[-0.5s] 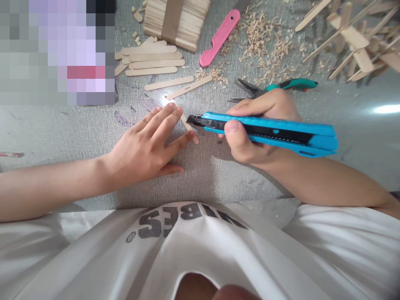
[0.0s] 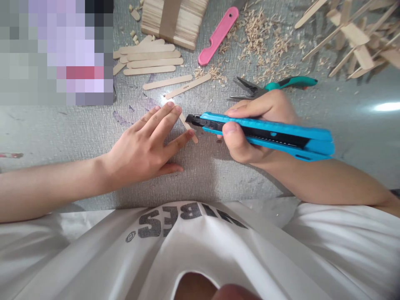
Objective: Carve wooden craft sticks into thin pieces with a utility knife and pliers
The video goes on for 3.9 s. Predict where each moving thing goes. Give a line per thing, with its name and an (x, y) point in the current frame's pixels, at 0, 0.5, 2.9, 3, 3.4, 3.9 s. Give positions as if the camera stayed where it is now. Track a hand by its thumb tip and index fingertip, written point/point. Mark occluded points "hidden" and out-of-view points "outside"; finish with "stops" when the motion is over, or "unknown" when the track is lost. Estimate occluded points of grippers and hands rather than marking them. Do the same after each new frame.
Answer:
blue utility knife: (261, 135) hidden hidden (247, 144) (254, 139) (244, 149)
wooden craft stick: (186, 124) (186, 125) (168, 125) (168, 125) (171, 124) (178, 116)
left hand: (183, 171)/(193, 133) (183, 171)/(193, 132) (185, 141)/(176, 149) (185, 141)/(177, 147) (185, 138)/(176, 146) (182, 128)/(181, 139)

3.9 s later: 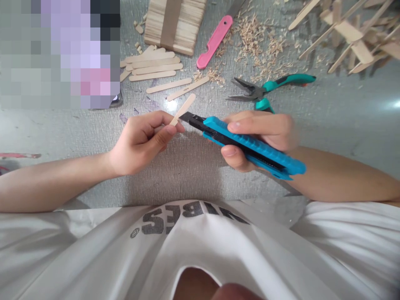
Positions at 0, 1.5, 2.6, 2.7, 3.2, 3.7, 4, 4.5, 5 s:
blue utility knife: (244, 145) (211, 154) (210, 157) (209, 158) (209, 154) (215, 156) (216, 155) (204, 157) (208, 155)
wooden craft stick: (179, 115) (182, 119) (184, 124) (184, 125) (181, 123) (185, 126) (185, 123) (188, 125) (185, 123)
left hand: (182, 126)/(182, 137) (176, 128)/(172, 135) (175, 133)/(169, 140) (176, 134)/(170, 141) (176, 130)/(169, 139) (177, 133)/(173, 142) (180, 132)/(171, 140) (183, 132)/(172, 142) (182, 130)/(170, 138)
right hand: (212, 156)/(212, 132) (185, 145)/(190, 150) (183, 139)/(187, 149) (184, 141)/(188, 150) (191, 132)/(197, 145) (183, 141)/(188, 149) (183, 138)/(189, 147) (184, 140)/(197, 153) (186, 139)/(193, 150)

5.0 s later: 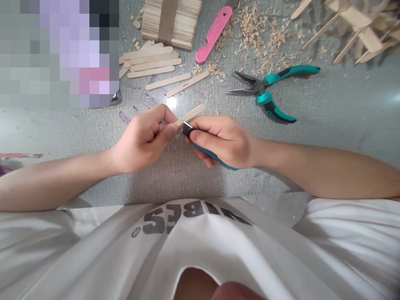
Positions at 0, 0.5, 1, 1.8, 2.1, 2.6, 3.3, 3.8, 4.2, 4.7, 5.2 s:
blue utility knife: (209, 152) (210, 149) (210, 151) (211, 151) (214, 151) (220, 151) (213, 149) (217, 154) (215, 153) (208, 153) (216, 153)
right hand: (186, 136)/(193, 147) (191, 127)/(197, 139) (187, 135)/(192, 146) (187, 133)/(193, 145) (183, 139)/(193, 149) (182, 139)/(193, 148) (185, 128)/(193, 142) (181, 139)/(191, 149) (181, 137)/(191, 148) (190, 133)/(195, 145) (182, 139)/(193, 150)

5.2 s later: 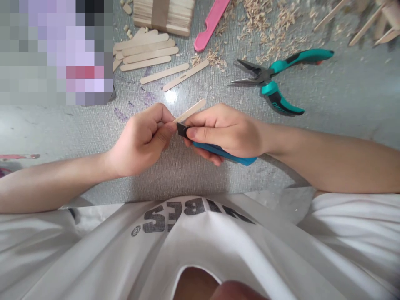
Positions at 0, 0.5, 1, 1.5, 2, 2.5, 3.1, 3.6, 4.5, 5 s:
blue utility knife: (216, 149) (220, 148) (217, 148) (209, 150) (213, 149) (214, 149) (214, 150) (220, 144) (216, 143) (208, 145)
wooden craft stick: (186, 115) (186, 115) (185, 114) (183, 111) (180, 110) (182, 111) (183, 112) (184, 111) (182, 107) (176, 107)
left hand: (180, 124)/(167, 137) (179, 123)/(168, 138) (180, 125)/(169, 137) (181, 121)/(162, 134) (179, 119)/(162, 131) (181, 120)/(163, 132) (176, 120)/(164, 132) (177, 121)/(165, 132) (177, 118)/(165, 130) (178, 116)/(162, 126)
right hand: (180, 136)/(192, 147) (179, 136)/(191, 148) (177, 136)/(191, 146) (177, 131)/(189, 144) (174, 132)/(190, 144) (174, 131)/(190, 144) (174, 132)/(189, 145) (178, 132)/(192, 142) (176, 127)/(190, 139) (179, 120)/(191, 136)

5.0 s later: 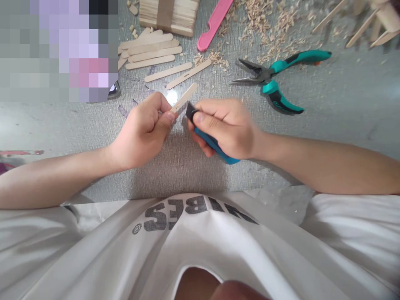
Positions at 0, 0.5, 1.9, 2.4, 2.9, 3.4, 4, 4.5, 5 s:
blue utility knife: (211, 141) (217, 143) (211, 139) (215, 142) (216, 142) (214, 134) (214, 133) (230, 111) (224, 107)
wooden craft stick: (179, 103) (185, 104) (182, 106) (184, 105) (184, 105) (183, 107) (181, 113) stops
left hand: (182, 112)/(165, 123) (184, 114)/(166, 125) (183, 116)/(164, 125) (185, 117)/(166, 126) (184, 118)/(166, 126) (183, 117)/(166, 126) (177, 127)/(177, 117) (173, 123)/(179, 110) (179, 129)/(171, 118)
right hand: (183, 116)/(194, 132) (177, 121)/(192, 137) (184, 113)/(194, 129) (179, 119)/(192, 133) (177, 122)/(192, 136) (185, 109)/(195, 127) (198, 124)/(192, 123) (227, 91)/(215, 81) (216, 97)/(230, 85)

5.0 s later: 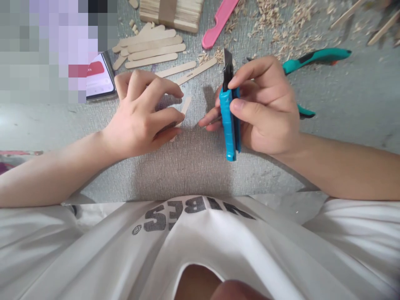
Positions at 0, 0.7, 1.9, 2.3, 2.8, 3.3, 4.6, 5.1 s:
blue utility knife: (229, 112) (231, 134) (287, 136) (256, 144) (245, 150) (233, 158) (260, 138) hidden
wooden craft stick: (181, 116) (180, 119) (184, 117) (192, 115) stops
left hand: (181, 131)/(172, 120) (183, 138)/(177, 109) (186, 160)/(189, 126) (186, 158)/(197, 127) (187, 158)/(199, 126) (186, 156)/(197, 126) (184, 156)/(197, 127) (183, 156)/(195, 127)
right hand: (221, 103)/(236, 88) (224, 136)/(205, 108) (222, 129)/(227, 114) (209, 131)/(204, 117) (206, 136)/(195, 123) (203, 142)/(192, 131) (209, 129)/(200, 118) unknown

